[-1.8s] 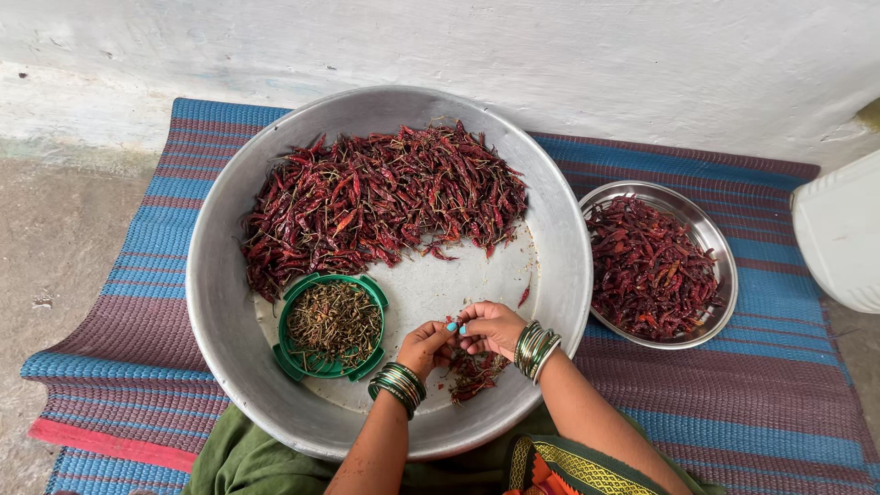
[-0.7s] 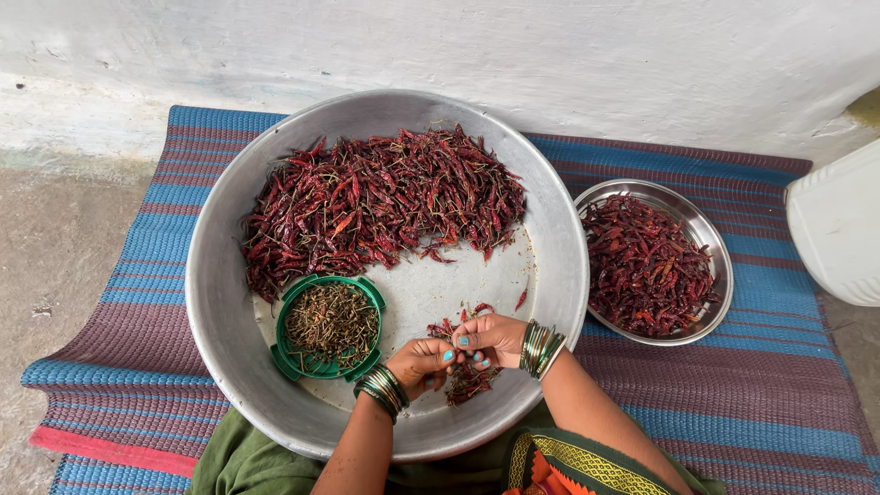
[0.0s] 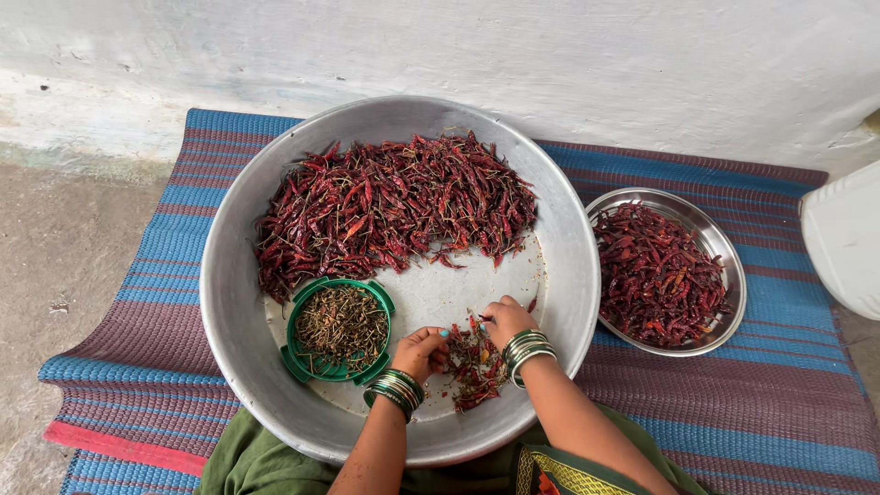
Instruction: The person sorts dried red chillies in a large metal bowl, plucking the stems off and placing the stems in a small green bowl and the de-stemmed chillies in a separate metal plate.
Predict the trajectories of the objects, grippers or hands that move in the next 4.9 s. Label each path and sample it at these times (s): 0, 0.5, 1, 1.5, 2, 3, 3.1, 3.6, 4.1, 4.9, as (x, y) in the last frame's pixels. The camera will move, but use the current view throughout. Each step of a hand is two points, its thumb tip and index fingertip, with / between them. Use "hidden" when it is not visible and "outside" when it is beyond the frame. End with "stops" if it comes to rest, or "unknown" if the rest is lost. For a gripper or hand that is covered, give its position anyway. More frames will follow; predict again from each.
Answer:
dried red chilli: (481, 319) (477, 323) (455, 332) (468, 356) hidden hidden hidden hidden hidden hidden
dried red chilli: hidden hidden hidden hidden hidden (454, 337) (453, 332) (518, 309) hidden hidden
left hand: (443, 333)/(444, 338) (443, 330)/(448, 334) (448, 337)/(450, 342) (458, 356)/(457, 361) (418, 330)/(420, 337) (448, 337)/(446, 340) (449, 331)/(449, 334) (362, 297)/(371, 302) (339, 304)/(332, 296) (473, 340)/(480, 334)
right hand: (487, 325)/(487, 315) (484, 330)/(488, 320) (461, 342)/(460, 338) (478, 354)/(477, 354) (524, 297)/(527, 296) (462, 344)/(462, 338) (464, 341)/(463, 337) (507, 290)/(504, 295) (499, 333)/(498, 326) (496, 330)/(495, 336)

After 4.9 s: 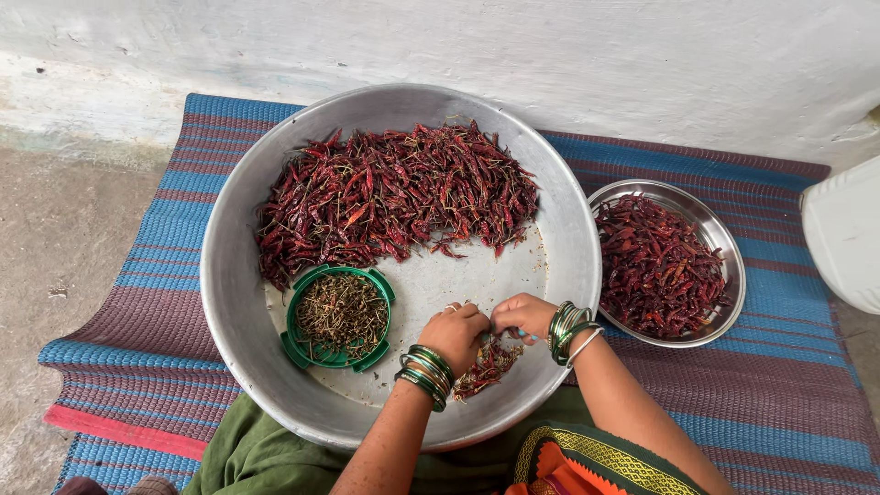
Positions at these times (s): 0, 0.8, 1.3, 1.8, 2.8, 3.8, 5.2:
small heap of dried red chillies: (484, 364) (484, 364) (484, 364) (484, 364) (484, 364) (463, 326) (439, 319)
left hand: (474, 333)/(482, 328) (441, 328)/(446, 329) (476, 339)/(477, 333) (468, 326)/(466, 326) (424, 312)/(426, 324) (448, 360)/(457, 317) (458, 322)/(451, 321)
right hand: (497, 325)/(496, 330) (499, 326)/(492, 322) (481, 322)/(477, 320) (471, 315)/(466, 315) (722, 229)/(706, 236) (480, 341)/(473, 313) (467, 325)/(459, 317)

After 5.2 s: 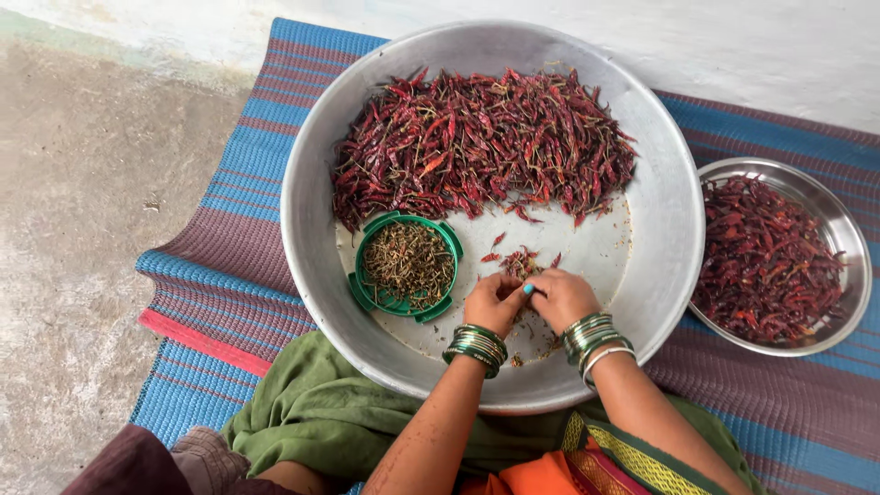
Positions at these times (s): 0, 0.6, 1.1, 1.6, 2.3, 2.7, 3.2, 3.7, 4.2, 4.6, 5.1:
handful of dried red chillies: (531, 286) (518, 281) (557, 264) (531, 283) (523, 292) (577, 281) (532, 287) (531, 285) (519, 290) (553, 270) (516, 282)
left hand: (528, 289)/(520, 287) (507, 277)/(510, 283) (497, 278)/(502, 267) (523, 291)/(530, 291) (509, 292)/(507, 286) (487, 274)/(488, 280) (489, 286)/(503, 293) (514, 284)/(514, 288) (500, 289)/(502, 295) (470, 294)/(477, 292) (495, 288)/(495, 291)
right hand: (536, 294)/(529, 283) (526, 289)/(524, 282) (544, 270)/(550, 260) (527, 284)/(528, 273) (521, 286)/(518, 285) (575, 264)/(573, 261) (535, 292)/(537, 291) (526, 289)/(525, 279) (524, 295)/(513, 287) (565, 251)/(550, 250) (519, 285)/(516, 277)

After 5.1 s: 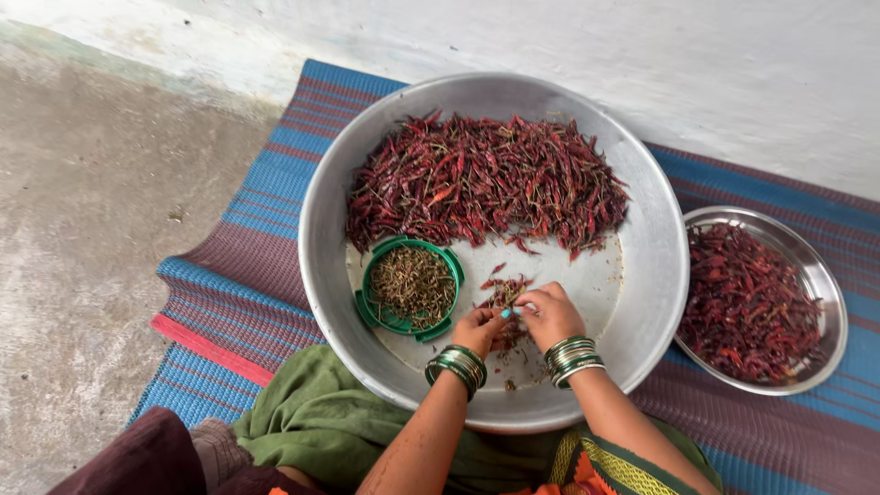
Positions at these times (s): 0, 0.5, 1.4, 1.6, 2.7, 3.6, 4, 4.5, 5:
handful of dried red chillies: (523, 309) (523, 325) hidden hidden (529, 312) (538, 305) (549, 317) stops
left hand: (501, 314)/(500, 317) (507, 321)/(505, 327) (489, 312)/(488, 318) (499, 312)/(497, 313) (431, 278)/(422, 265) (515, 296)/(510, 299) (516, 287)/(518, 293) (510, 288)/(512, 294) (500, 291)/(511, 293)
right hand: (525, 311)/(523, 304) (520, 325)/(518, 319) (530, 303)/(521, 297) (532, 307)/(529, 305) (528, 319)/(528, 312) (527, 309)/(528, 300) (547, 294)/(546, 284) (544, 292)/(545, 289) (532, 293)/(530, 291)

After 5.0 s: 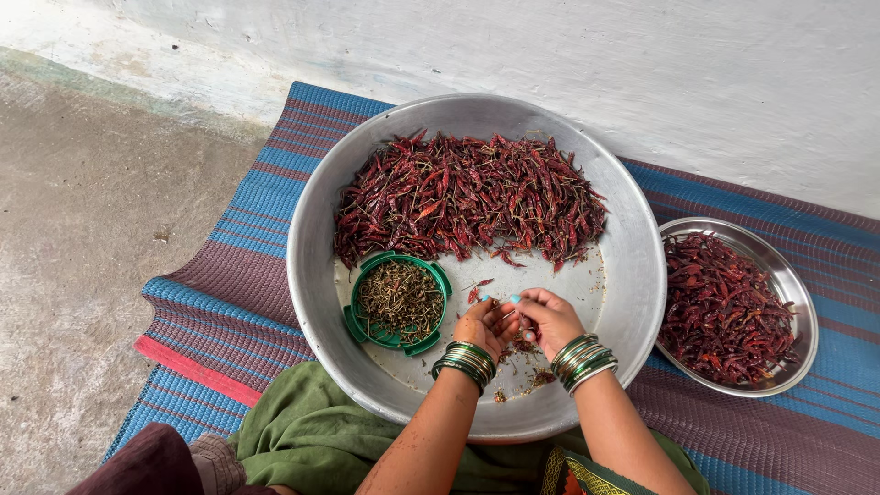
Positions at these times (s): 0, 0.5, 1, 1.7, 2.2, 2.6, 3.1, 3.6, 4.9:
handful of dried red chillies: (529, 326) (521, 319) (698, 286) hidden hidden hidden hidden hidden hidden
few dried red chillies: hidden hidden hidden (477, 298) (499, 319) (505, 321) (501, 325) stops
left hand: (486, 301)/(496, 303) (479, 296)/(493, 292) (443, 286)/(451, 279) (392, 290)/(399, 263) (483, 326)/(489, 316) (497, 319)/(490, 320) (493, 320)/(496, 324) (494, 321)/(497, 325) (495, 331)/(492, 333)
right hand: (517, 302)/(515, 300) (509, 323)/(504, 311) (714, 272)/(713, 267) (504, 309)/(484, 290) (502, 331)/(499, 319) (507, 322)/(503, 309) (504, 325)/(500, 311) (511, 323)/(501, 318) (505, 328)/(500, 325)

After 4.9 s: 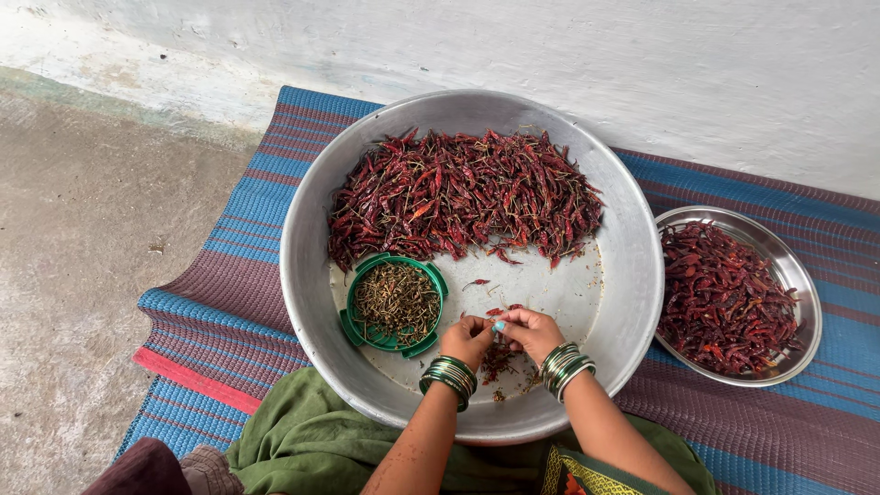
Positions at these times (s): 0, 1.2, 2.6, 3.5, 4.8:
few dried red chillies: (495, 323) (496, 319) (495, 329) (520, 324) hidden
left hand: (492, 328)/(489, 331) (488, 319)/(492, 326) (491, 334)/(485, 337) (441, 314)/(447, 316) (496, 343)/(504, 337)
right hand: (502, 325)/(497, 322) (502, 322)/(495, 318) (500, 340)/(501, 334) (513, 302)/(512, 308) (515, 328)/(520, 331)

